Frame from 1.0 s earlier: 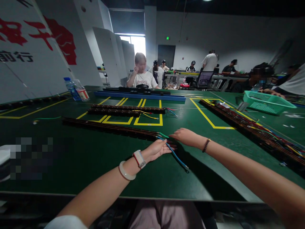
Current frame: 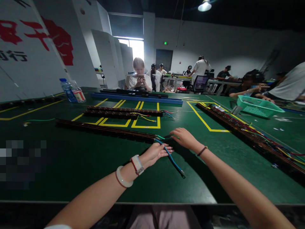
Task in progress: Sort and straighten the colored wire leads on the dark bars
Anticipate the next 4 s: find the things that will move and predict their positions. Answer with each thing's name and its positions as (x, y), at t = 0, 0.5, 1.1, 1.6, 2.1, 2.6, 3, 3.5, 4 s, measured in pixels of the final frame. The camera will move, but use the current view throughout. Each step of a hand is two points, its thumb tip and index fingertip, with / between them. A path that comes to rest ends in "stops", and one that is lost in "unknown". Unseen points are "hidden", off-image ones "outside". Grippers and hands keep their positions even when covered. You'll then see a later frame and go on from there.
left hand: (167, 145)/(169, 146) (164, 145)/(165, 151) (167, 145)/(162, 150) (172, 152)/(166, 158) (169, 141)/(169, 149) (168, 143)/(171, 146) (166, 142)/(168, 146) (165, 142)/(168, 146) (165, 143)/(169, 148)
right hand: (172, 137)/(170, 135) (173, 143)/(169, 140) (173, 141)/(171, 139) (167, 151)/(166, 136) (170, 145)/(169, 140) (171, 144)/(169, 144) (169, 148)/(165, 147) (170, 148)/(171, 145) (172, 139)/(168, 139)

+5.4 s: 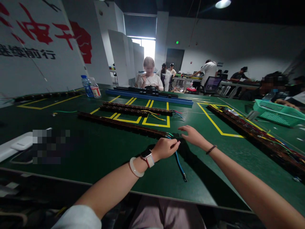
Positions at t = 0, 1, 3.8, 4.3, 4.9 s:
dark bar with green and blue leads: (122, 125) (133, 117) (137, 115) stops
left hand: (179, 144)/(175, 150) (179, 146)/(174, 151) (180, 148)/(174, 151) (181, 151)/(175, 153) (182, 154)/(175, 156)
right hand: (181, 135)/(178, 130) (169, 124)/(173, 122) unknown

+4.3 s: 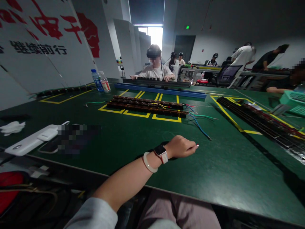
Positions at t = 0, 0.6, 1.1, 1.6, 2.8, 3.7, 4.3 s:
long dark bar with yellow and blue leads: hidden (199, 128) (163, 126) (147, 123) (136, 121) (142, 116) (143, 115)
left hand: (198, 148)/(190, 150) (199, 152)/(190, 153) (197, 146)/(190, 149) (194, 142)/(190, 145) (196, 142)/(189, 147) (206, 137)/(206, 147) (205, 134)/(207, 139)

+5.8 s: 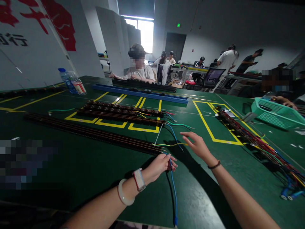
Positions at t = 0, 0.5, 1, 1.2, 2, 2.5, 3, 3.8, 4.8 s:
left hand: (173, 154)/(175, 161) (170, 161)/(166, 167) (171, 159)/(165, 165) (171, 159)/(166, 165) (169, 156)/(165, 165) (173, 157)/(173, 164) (171, 154)/(174, 157) (172, 155)/(176, 163) (173, 156)/(175, 164)
right hand: (183, 139)/(179, 135) (189, 142)/(186, 139) (177, 136)/(175, 134) (180, 129)/(176, 126) (169, 167)/(171, 143) (177, 159)/(171, 155) (175, 164)/(169, 156) (176, 149)/(171, 150) (185, 145)/(183, 141)

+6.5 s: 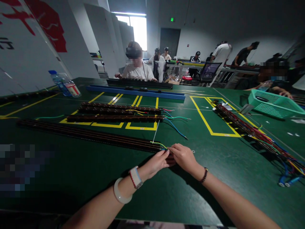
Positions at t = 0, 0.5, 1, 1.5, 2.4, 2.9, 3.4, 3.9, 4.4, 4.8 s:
long dark bar with yellow and blue leads: (91, 135) (92, 136) (89, 136) (90, 135) (93, 135) (93, 134) (96, 136) (97, 139) (124, 133) (128, 126)
left hand: (171, 152)/(173, 153) (169, 149)/(171, 151) (168, 150)/(172, 153) (169, 151)/(173, 157) (170, 157)/(171, 162) (170, 156)/(165, 160) (123, 134)/(126, 133) (93, 136)/(89, 131) (119, 136)/(114, 123) (128, 129)/(126, 118)
right hand: (174, 151)/(167, 151) (172, 163)/(164, 154) (174, 153)/(169, 154) (169, 142)/(168, 143) (183, 142)/(181, 136) (176, 148)/(173, 144) (160, 152)/(161, 140) (160, 148)/(162, 143) (190, 141)/(190, 135) (191, 132)/(191, 127)

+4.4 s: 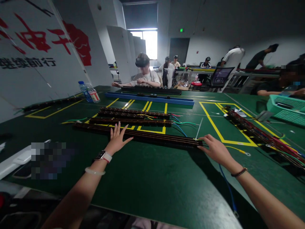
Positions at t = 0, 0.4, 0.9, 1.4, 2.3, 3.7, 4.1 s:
long dark bar with yellow and blue leads: (137, 134) (140, 128) (139, 121) stops
short dark bar with yellow and blue leads: hidden hidden (251, 126) (251, 126) (256, 131) (124, 141) (125, 141)
left hand: (132, 138)/(127, 125) (139, 132)/(138, 122) (141, 125)/(139, 116) (141, 125)/(138, 116) (139, 128)/(139, 118) (167, 182)/(173, 182) (175, 167)/(172, 176)
right hand: (199, 146)/(198, 140) (200, 138)/(200, 133) (198, 132)/(198, 128) (233, 132)/(236, 127) (273, 151)/(281, 154) (168, 140)/(166, 140) (181, 157)/(177, 151)

